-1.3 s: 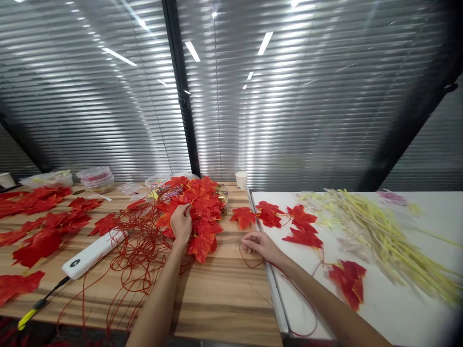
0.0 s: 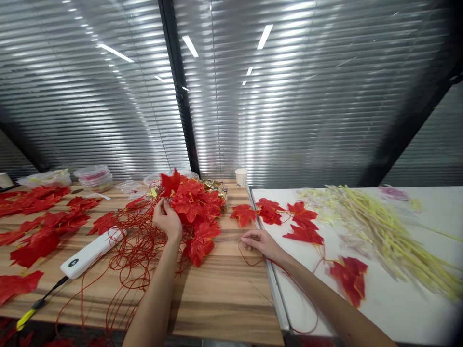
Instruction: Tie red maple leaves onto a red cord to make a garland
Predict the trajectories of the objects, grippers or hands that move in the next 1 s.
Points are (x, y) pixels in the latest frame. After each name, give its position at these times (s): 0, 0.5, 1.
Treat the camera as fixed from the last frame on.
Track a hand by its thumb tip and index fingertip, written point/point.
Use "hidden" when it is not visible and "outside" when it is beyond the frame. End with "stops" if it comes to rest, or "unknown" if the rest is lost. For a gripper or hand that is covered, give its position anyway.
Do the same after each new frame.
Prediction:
red maple leaf sprig: (181, 196) (127, 202) (220, 209)
left hand: (165, 202)/(166, 198) (146, 203)/(152, 201) (212, 203)/(212, 200)

